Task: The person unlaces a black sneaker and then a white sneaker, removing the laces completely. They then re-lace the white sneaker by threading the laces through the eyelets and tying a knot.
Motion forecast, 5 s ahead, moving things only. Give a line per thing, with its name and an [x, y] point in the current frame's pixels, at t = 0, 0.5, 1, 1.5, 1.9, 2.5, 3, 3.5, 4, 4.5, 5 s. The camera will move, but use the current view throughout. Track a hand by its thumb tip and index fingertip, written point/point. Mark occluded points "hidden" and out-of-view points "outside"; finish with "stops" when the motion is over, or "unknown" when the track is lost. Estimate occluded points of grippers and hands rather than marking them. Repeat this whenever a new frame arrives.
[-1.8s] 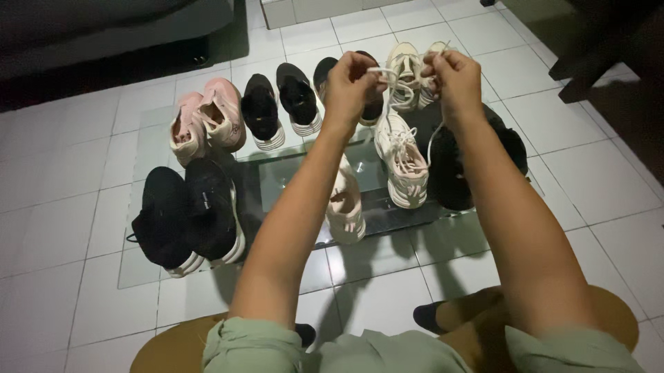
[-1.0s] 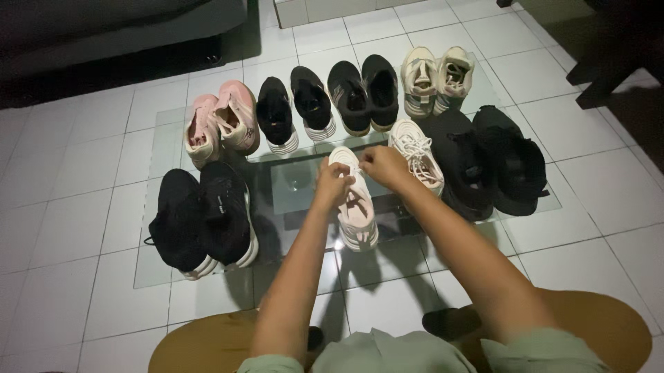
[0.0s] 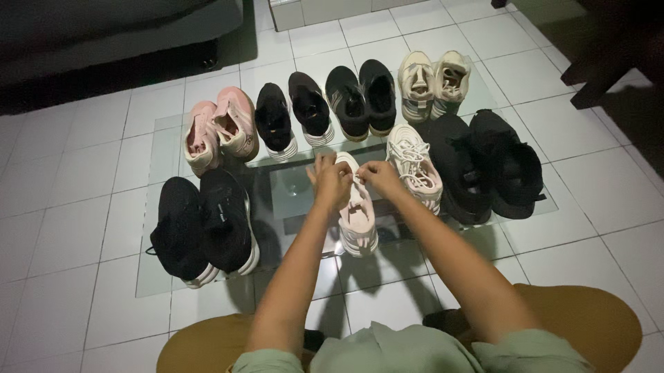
white shoelace: [356, 177] [354, 177] [342, 158] [348, 160] [345, 175] [350, 181] [347, 183] [344, 185] [352, 170] [315, 158] [307, 172]
left hand: [351, 178]/[350, 175] [344, 173]/[339, 170] [335, 140]/[330, 135] [341, 179]/[337, 171] [333, 185]/[342, 177] [344, 177]/[342, 173] [347, 192]/[343, 175] [347, 193]/[344, 183] [342, 174]/[340, 171] [259, 111]/[258, 112] [259, 101]/[258, 99]
right hand: [359, 172]/[359, 175] [365, 178]/[364, 159] [347, 157]/[341, 151] [353, 154]/[352, 153] [349, 175]/[354, 172] [350, 176]/[351, 176] [347, 177]/[348, 177] [351, 176]/[349, 174] [350, 179]/[351, 164] [345, 198]/[365, 150] [353, 181]/[368, 149]

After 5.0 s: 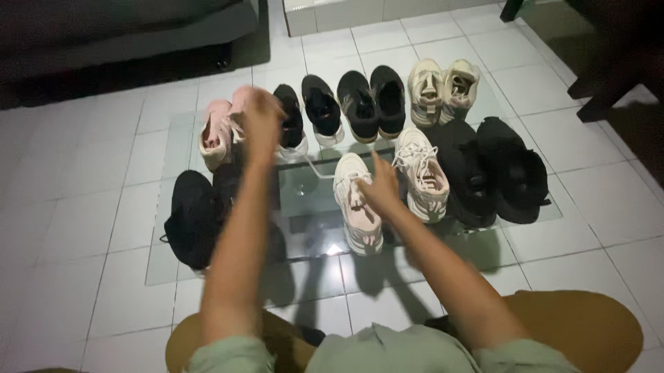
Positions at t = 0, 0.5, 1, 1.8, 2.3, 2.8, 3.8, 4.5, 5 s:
white sneaker with pink lining: [358, 204] [360, 206] [357, 206] [357, 206] [357, 206] [357, 206] [372, 202] [368, 203] [368, 199]
white shoelace: [314, 168] [385, 172] [389, 126] [383, 125] [359, 120] [367, 105] [377, 127] [354, 158] [433, 109]
left hand: [271, 97]/[270, 95] [349, 159]/[349, 160] [382, 148]/[380, 151] [319, 195]/[321, 196] [351, 62]/[352, 61] [371, 126]/[354, 83] [354, 161]/[349, 164] [349, 148]/[347, 145] [365, 187]/[359, 149]
right hand: [358, 179]/[374, 149] [406, 135]/[404, 121] [396, 73]/[389, 60] [442, 47]/[453, 26] [363, 75]/[356, 74] [377, 34]/[371, 40] [422, 44]/[415, 58] [364, 152]/[364, 151] outside/[567, 2]

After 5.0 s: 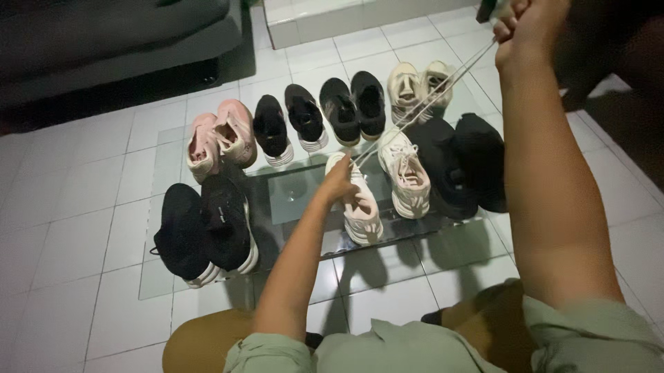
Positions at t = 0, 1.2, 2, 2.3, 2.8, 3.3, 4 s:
white sneaker with pink lining: [358, 202] [344, 209] [344, 209] [345, 206] [348, 205] [349, 206] [345, 212]
white shoelace: [415, 112] [441, 138] [415, 156] [359, 173] [360, 170] [436, 130] [418, 148]
left hand: [356, 191]/[348, 154] [354, 184]/[354, 178] [342, 181]/[344, 177] [338, 169]/[335, 168] [331, 158]/[329, 165] [347, 200]/[342, 172] [372, 154]/[366, 125]
right hand: outside/[531, 8] [554, 74]/[546, 78] [502, 93]/[496, 96] [367, 155]/[365, 159] [350, 184]/[354, 182] [572, 43]/[560, 46] [462, 45]/[456, 53]

